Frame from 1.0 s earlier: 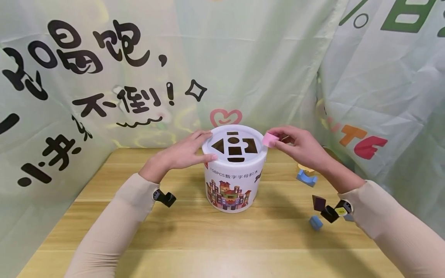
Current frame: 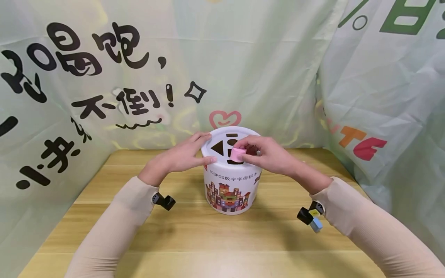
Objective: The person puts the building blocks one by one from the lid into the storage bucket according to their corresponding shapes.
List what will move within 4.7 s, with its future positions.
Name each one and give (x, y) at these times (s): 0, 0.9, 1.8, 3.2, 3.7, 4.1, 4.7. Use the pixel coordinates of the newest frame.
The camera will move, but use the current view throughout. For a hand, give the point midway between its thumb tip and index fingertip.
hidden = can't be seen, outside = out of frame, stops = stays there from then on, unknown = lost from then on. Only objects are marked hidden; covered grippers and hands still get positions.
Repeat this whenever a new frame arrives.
right hand: (240, 155) (240, 157) (283, 151) (320, 193) (323, 203) stops

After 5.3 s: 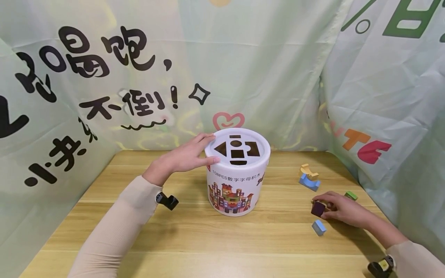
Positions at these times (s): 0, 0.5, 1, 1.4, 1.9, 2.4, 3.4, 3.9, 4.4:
dark purple triangular block: (318, 208) (314, 206) (310, 196) (305, 188) (298, 171) (284, 156) (250, 142) (235, 141) (224, 143)
right hand: (320, 209) (318, 207) (314, 196) (309, 187) (304, 170) (292, 153) (253, 139) (238, 137) (226, 138)

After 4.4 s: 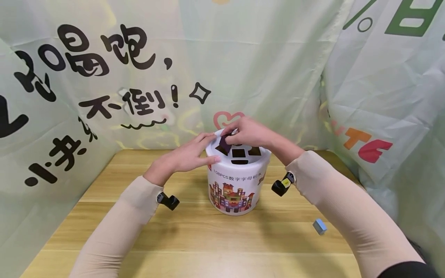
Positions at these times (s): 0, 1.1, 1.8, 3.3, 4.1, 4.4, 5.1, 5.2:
light blue rectangular block: (320, 226) (320, 226) (320, 226) (320, 226) (320, 226) (320, 226) (315, 214) (313, 208)
right hand: (227, 138) (225, 143) (253, 145) (309, 203) (323, 224) (320, 225) (319, 214) (318, 209)

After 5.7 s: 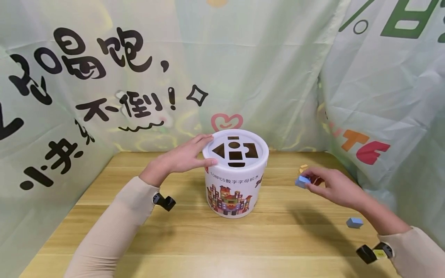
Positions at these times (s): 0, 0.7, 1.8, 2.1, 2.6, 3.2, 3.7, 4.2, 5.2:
light blue rectangular block: (302, 182) (288, 151) (246, 128) (237, 126) (233, 132) (232, 136) hidden hidden hidden
right hand: (307, 184) (294, 151) (251, 127) (243, 125) (236, 131) (236, 134) (254, 129) (275, 136) (308, 169)

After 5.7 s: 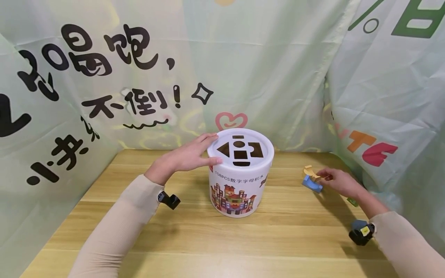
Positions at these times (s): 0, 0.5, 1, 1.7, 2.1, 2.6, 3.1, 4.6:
blue arch block: (312, 185) (311, 185) (311, 186) (311, 184) (311, 176) (305, 163) (298, 150) (257, 146)
right hand: (322, 180) (320, 186) (316, 187) (315, 186) (313, 175) (309, 163) (296, 148) (256, 142)

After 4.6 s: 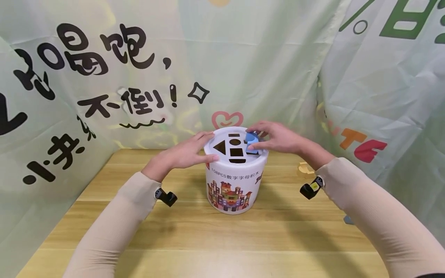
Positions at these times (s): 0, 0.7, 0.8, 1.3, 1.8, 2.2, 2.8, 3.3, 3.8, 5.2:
yellow arch block: (306, 168) (306, 168) (306, 168) (306, 168) (306, 168) (306, 168) (306, 168) (304, 165) (305, 166) (313, 146)
right hand: (251, 140) (249, 147) (249, 146) (252, 145) (276, 141) (294, 151) (309, 160) (309, 165) (310, 170) (317, 148)

